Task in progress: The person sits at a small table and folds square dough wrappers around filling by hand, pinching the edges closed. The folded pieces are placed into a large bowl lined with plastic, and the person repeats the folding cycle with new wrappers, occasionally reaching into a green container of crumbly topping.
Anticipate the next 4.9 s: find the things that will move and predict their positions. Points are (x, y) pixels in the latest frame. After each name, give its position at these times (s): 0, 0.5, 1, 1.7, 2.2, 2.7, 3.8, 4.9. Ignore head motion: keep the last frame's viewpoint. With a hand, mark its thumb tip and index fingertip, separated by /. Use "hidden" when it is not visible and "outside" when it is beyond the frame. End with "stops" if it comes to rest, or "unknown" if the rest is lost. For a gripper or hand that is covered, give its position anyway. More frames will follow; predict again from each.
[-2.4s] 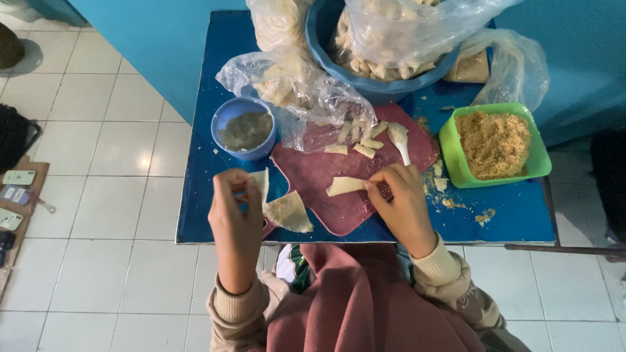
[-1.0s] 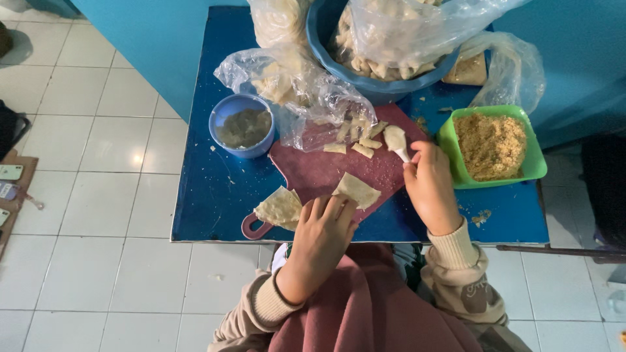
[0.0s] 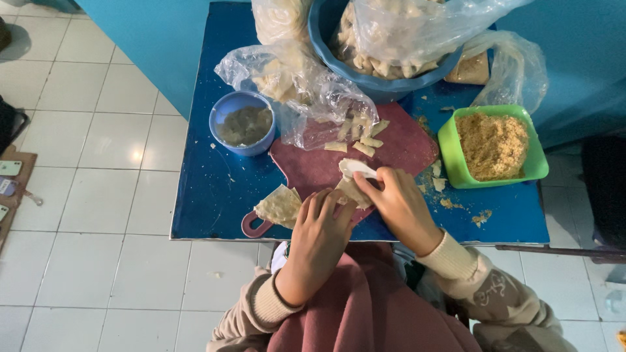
white plastic spoon: (360, 170) (354, 176) (369, 157) (401, 136) stops
left hand: (353, 220)/(353, 202) (350, 221)/(352, 197) (352, 222)/(352, 200) (342, 203)/(344, 189) (341, 201)/(332, 181) (336, 196)/(329, 179) (353, 201)/(334, 177) (345, 199)/(341, 191)
right hand: (376, 195)/(355, 172) (367, 196)/(352, 175) (388, 182)/(371, 162) (453, 150)/(456, 148) (469, 158)/(470, 152) (443, 156)/(449, 150) (359, 193)/(356, 184) (369, 196)/(379, 193)

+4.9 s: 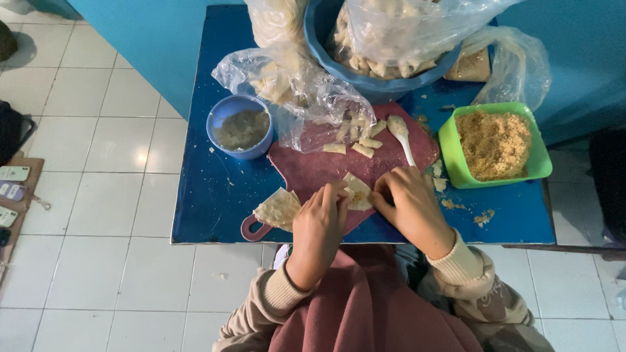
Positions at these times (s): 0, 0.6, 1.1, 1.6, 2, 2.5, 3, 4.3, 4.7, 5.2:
thin dough wrapper: (356, 193) (352, 191) (351, 190) (351, 190) (351, 192) (351, 188) stops
left hand: (346, 200)/(342, 192) (349, 200)/(345, 187) (348, 202)/(350, 194) (345, 205)/(347, 197) (334, 214)/(347, 195) (354, 214)/(348, 197) (347, 198)/(343, 194) (344, 201)/(344, 191) (341, 198)/(342, 191) (342, 190)/(342, 185)
right hand: (371, 197)/(380, 193) (358, 194)/(363, 183) (363, 203)/(360, 194) (356, 210)/(357, 198) (365, 217)/(358, 199) (365, 200)/(361, 190) (359, 202)/(359, 192) (356, 204)/(351, 190) (357, 197)/(357, 188) (355, 191)/(356, 182)

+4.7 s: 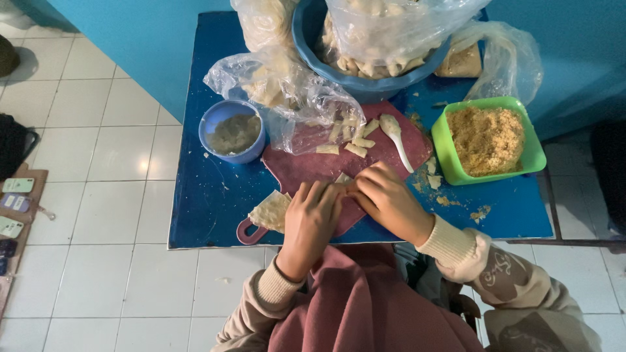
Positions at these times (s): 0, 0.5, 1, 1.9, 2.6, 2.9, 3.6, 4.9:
white plastic spoon: (394, 135) (394, 135) (394, 135) (394, 135) (394, 135) (394, 135) (394, 135) (341, 177)
thin dough wrapper: (344, 183) (345, 184) (344, 187) hidden (343, 174) (364, 129) (356, 127) (356, 127)
thin dough wrapper: (270, 211) (270, 211) (270, 211) (270, 211) (291, 216) (296, 219) (309, 182) (330, 193)
left hand: (338, 198)/(339, 192) (339, 191)/(338, 186) (341, 198)/(339, 178) (331, 195)/(336, 167) (308, 224)/(297, 208) (299, 208)/(292, 206) (319, 191)/(310, 188) (349, 229)/(347, 202)
right hand: (355, 197)/(354, 188) (353, 191)/(353, 182) (356, 199)/(350, 183) (358, 193)/(347, 172) (353, 182)/(346, 171) (379, 146)/(367, 126) (335, 218)/(344, 208) (360, 197)/(343, 180)

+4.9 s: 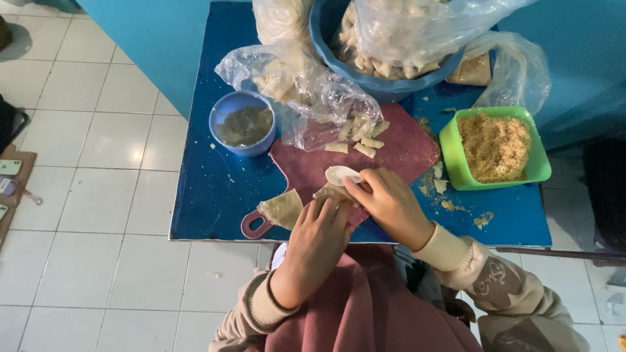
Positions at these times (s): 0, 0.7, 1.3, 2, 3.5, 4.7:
white plastic spoon: (345, 177) (342, 179) (407, 126) (401, 139) stops
thin dough wrapper: (333, 193) (330, 192) (343, 191) (341, 193) (337, 190) (345, 192)
left hand: (349, 229)/(349, 202) (348, 226)/(348, 201) (335, 215)/(342, 202) (323, 202)/(311, 191) (339, 206)/(324, 184) (337, 201)/(336, 195)
right hand: (361, 198)/(346, 180) (361, 208)/(344, 182) (410, 150)/(409, 141) (463, 160)/(461, 145) (347, 204)/(339, 191) (360, 195)/(363, 181)

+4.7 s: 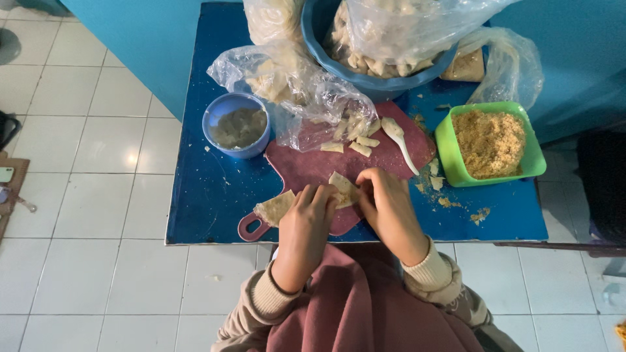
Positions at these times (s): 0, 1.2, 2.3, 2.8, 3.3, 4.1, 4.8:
thin dough wrapper: (342, 191) (340, 191) (340, 186) (339, 184) (341, 182) (337, 178) (333, 172)
left hand: (334, 201)/(333, 194) (335, 213)/(335, 196) (337, 193)/(333, 191) (332, 210)/(336, 191) (335, 189)/(331, 184) (326, 196)/(332, 174) (290, 200)/(293, 192)
right hand: (357, 194)/(360, 179) (356, 200)/(348, 190) (351, 196)/(349, 188) (350, 206)/(344, 189) (352, 195)/(349, 183) (352, 188)/(345, 174) (339, 178)/(337, 168)

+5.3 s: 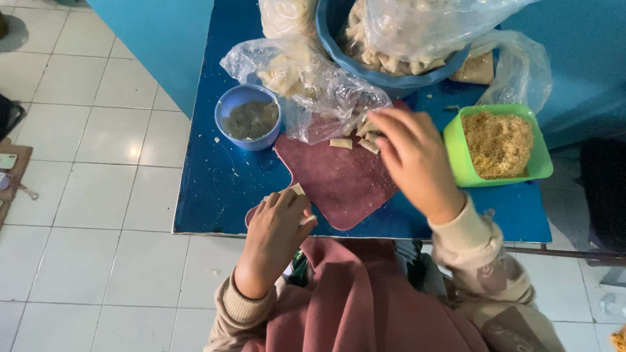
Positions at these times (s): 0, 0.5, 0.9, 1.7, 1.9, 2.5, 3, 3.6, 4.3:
white plastic spoon: (405, 136) (405, 136) (405, 136) (404, 136) (401, 135) (363, 173) (355, 178) (369, 163) (357, 170)
thin dough wrapper: (365, 159) (398, 145) stops
thin dough wrapper: (299, 203) (301, 202) (286, 197) (351, 179) (357, 184) (358, 192) (354, 194) (359, 191) (348, 190)
left hand: (315, 221)/(310, 210) (308, 213)/(306, 209) (264, 178)/(267, 177) (355, 185)/(350, 183) (345, 193)/(346, 184) (340, 215)/(348, 200) stops
right hand: (378, 144)/(372, 120) (328, 225)/(318, 215) (324, 230)/(313, 218) (399, 157)/(404, 148) (402, 152)/(413, 126) (389, 196)/(372, 176) (376, 203)/(359, 178) (385, 183)/(376, 172) (367, 195)/(366, 187)

